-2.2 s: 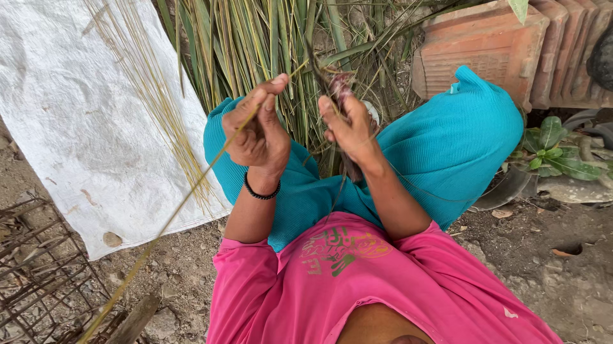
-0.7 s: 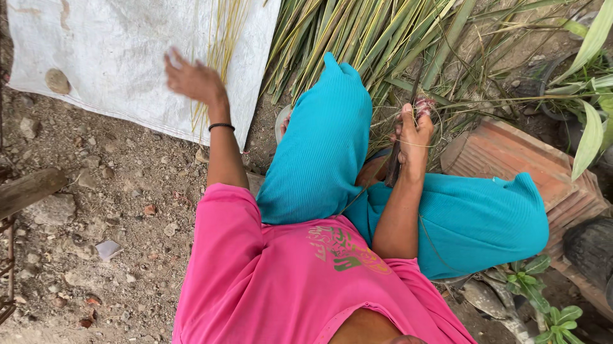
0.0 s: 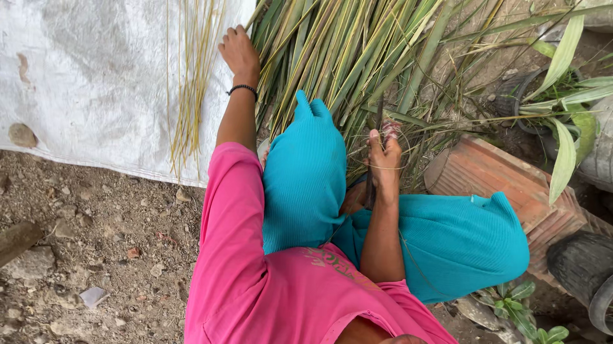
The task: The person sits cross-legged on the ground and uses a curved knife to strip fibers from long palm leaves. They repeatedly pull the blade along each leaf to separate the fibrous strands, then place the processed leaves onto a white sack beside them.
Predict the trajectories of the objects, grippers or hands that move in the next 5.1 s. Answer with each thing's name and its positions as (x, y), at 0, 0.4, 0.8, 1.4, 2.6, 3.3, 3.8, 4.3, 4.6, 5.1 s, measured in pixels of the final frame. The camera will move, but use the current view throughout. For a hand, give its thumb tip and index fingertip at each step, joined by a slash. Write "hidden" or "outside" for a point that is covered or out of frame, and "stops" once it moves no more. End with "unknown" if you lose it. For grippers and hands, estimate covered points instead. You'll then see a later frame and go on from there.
dark curved knife: (374, 151) (371, 149) (374, 148) (419, 169) (429, 180) (446, 153) (454, 155) (434, 154) (441, 156) (477, 148)
long palm leaf: hidden (259, 9) (324, 7) (449, 96) (459, 130) (470, 148) (444, 160) (443, 147) (444, 147) (419, 154)
left hand: (241, 41)/(240, 32) (246, 44)/(242, 44) (285, 31)/(292, 30) (411, 129)/(408, 147) (410, 153)/(401, 169) (412, 176)/(397, 194) (377, 211)/(361, 226) (405, 179)/(410, 183) (391, 182)/(396, 191) (321, 199)/(329, 210)
right hand: (373, 132)/(372, 142) (368, 130)/(367, 140) (373, 129)/(371, 132) (415, 179)/(407, 168) (419, 177)/(432, 150) (444, 155)/(435, 150) (457, 149)/(450, 146) (433, 146)/(432, 142) (438, 150)/(437, 138) (473, 148)/(456, 152)

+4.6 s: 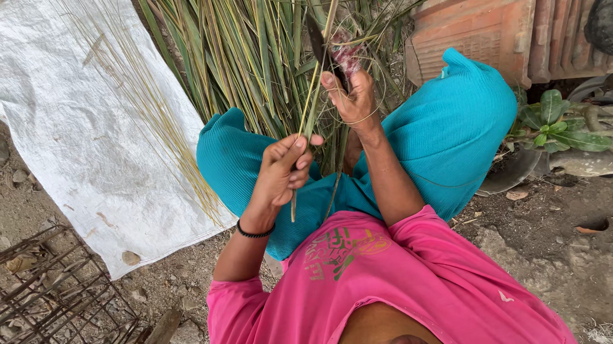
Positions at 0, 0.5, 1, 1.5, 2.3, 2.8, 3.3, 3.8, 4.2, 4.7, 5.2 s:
dark curved knife: (336, 76) (354, 42) (370, 29) (405, 13) (460, 24) (457, 41) (466, 39) (391, 43) (332, 71) (342, 89) (337, 81)
long palm leaf: (319, 72) (318, 92) (288, 99) (281, 110) outside outside outside outside (308, 5) (319, 22) (298, 28)
left hand: (301, 140)/(318, 142) (264, 196)/(280, 199) (187, 214)/(204, 212) (147, 228)/(163, 223) (26, 261)/(42, 257) (88, 7)/(113, 27) unknown
right hand: (323, 76)/(322, 64) (346, 46)/(344, 61) (358, 30)/(354, 30) (397, 6)/(394, 1) outside (474, 18)/(475, 6) (474, 25)/(466, 23) (382, 41)/(380, 43) (327, 75)/(322, 66) (335, 79)/(326, 73) (331, 84)/(326, 76)

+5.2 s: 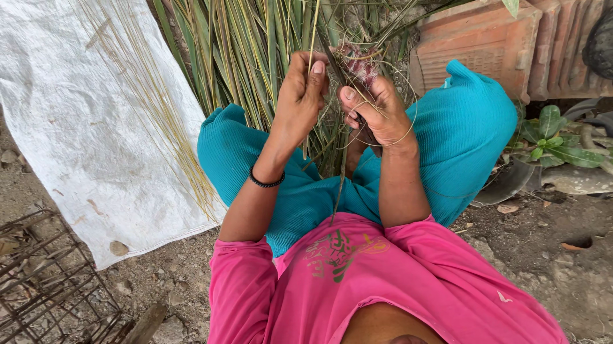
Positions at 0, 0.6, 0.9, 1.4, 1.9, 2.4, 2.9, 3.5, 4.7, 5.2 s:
dark curved knife: (349, 88) (366, 74) (392, 65) (339, 90) (343, 83) (346, 81) (353, 78) (382, 65) (343, 70) (312, 107)
long palm leaf: (314, 33) (359, 27) (374, 41) (331, 22) (344, 22) (348, 23) (338, 53) (342, 86) hidden (318, 37)
left hand: (322, 62)/(328, 62) (341, 85)/(330, 57) (341, 90)/(339, 78) (313, 68)/(320, 83) (321, 74)/(326, 92) (322, 74)/(328, 90) (324, 81)/(326, 88) (290, 164)/(295, 170) (175, 172)/(185, 161) (289, 100)/(287, 99)
right hand: (344, 91)/(338, 83) (364, 73)/(360, 69) (391, 59)/(387, 66) (329, 93)/(324, 82) (338, 86)/(335, 78) (343, 83)/(339, 79) (349, 77)/(348, 73) (382, 56)/(376, 65) (342, 76)/(337, 70) (309, 119)/(303, 109)

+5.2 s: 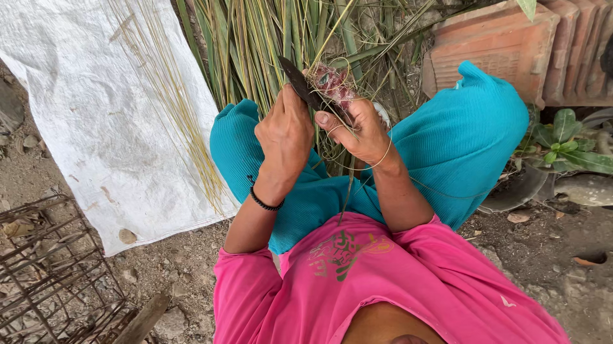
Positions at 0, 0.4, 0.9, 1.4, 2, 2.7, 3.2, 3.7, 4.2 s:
dark curved knife: (321, 105) (321, 105) (369, 85) (400, 70) (349, 94) (399, 76) (462, 69) (349, 91) (355, 83)
long palm leaf: (331, 36) (332, 34) (344, 61) (337, 90) (330, 84) (281, 122) (226, 109) (142, 89) (214, 90)
left hand: (299, 97)/(297, 96) (304, 98)/(300, 93) (305, 134)/(302, 130) (267, 184)/(261, 174) (312, 120)/(313, 107) (216, 175)/(223, 165) (57, 207)/(72, 204) (122, 118)/(110, 104) (200, 94)/(197, 81)
right hand: (317, 116)/(312, 107) (319, 110)/(316, 106) (364, 75)/(361, 58) (407, 53)/(401, 50) (348, 90)/(345, 54) (410, 58)/(405, 42) (487, 45)/(478, 43) (347, 87)/(338, 61) (361, 70)/(351, 52)

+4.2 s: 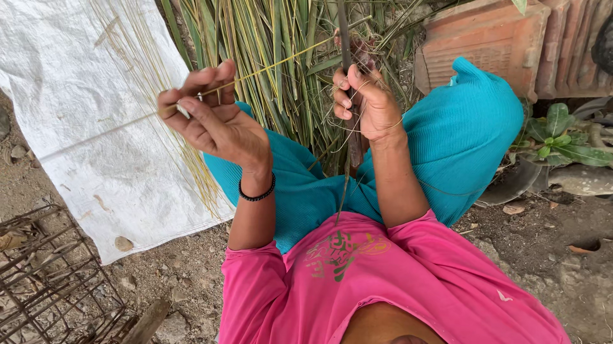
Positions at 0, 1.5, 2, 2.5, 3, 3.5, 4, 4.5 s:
dark curved knife: (349, 81) (356, 69) (340, 98) (385, 71) (357, 59) (361, 91) (346, 103) (334, 97)
long palm leaf: (206, 94) (279, 145) (283, 191) (277, 172) (145, 75) hidden hidden hidden
left hand: (191, 99)/(188, 85) (306, 87)/(312, 77) (302, 91)/(314, 80) (298, 98)/(310, 89) (132, 124)/(139, 110) (155, 169)/(139, 166) (210, 121)/(208, 116) (211, 118)/(209, 118)
right hand: (355, 68)/(344, 50) (359, 61)/(358, 67) (337, 107)/(332, 92) (381, 53)/(381, 60) (354, 55)/(355, 58) (347, 67)/(353, 73) (328, 75)/(335, 82) (321, 81)/(327, 86)

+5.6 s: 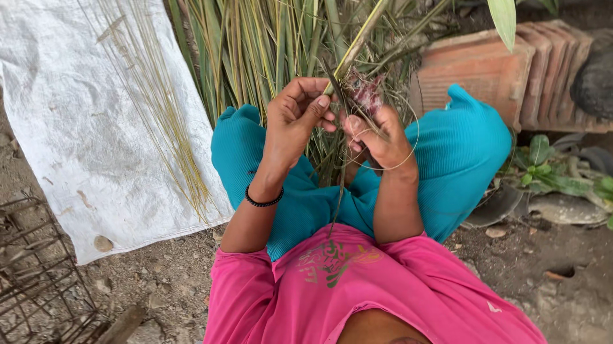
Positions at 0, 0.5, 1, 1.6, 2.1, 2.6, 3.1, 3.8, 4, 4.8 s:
dark curved knife: (351, 115) (347, 112) (343, 122) (345, 114) (378, 84) (400, 77) (377, 81) (419, 67) (426, 66) (430, 65)
long palm leaf: (358, 43) (349, 50) (340, 58) (352, 60) (370, 74) (383, 85) (366, 85) (373, 105) (362, 112) (302, 107)
left hand: (326, 98)/(330, 85) (322, 96)/(330, 106) (311, 96)/(316, 111) (325, 107)/(330, 118) (341, 119)/(342, 137) (333, 155)/(330, 169) (338, 131)/(357, 134) (308, 174)/(320, 169) (281, 187)/(293, 181) (154, 168)/(159, 165)
right hand: (352, 119)/(342, 104) (352, 120)/(346, 112) (351, 132)/(340, 108) (344, 124)/(338, 88) (371, 91)/(373, 95) (397, 78)/(394, 74) (370, 86)/(366, 85) (404, 80)/(398, 79) (423, 74)/(412, 81) (422, 75)/(428, 62)

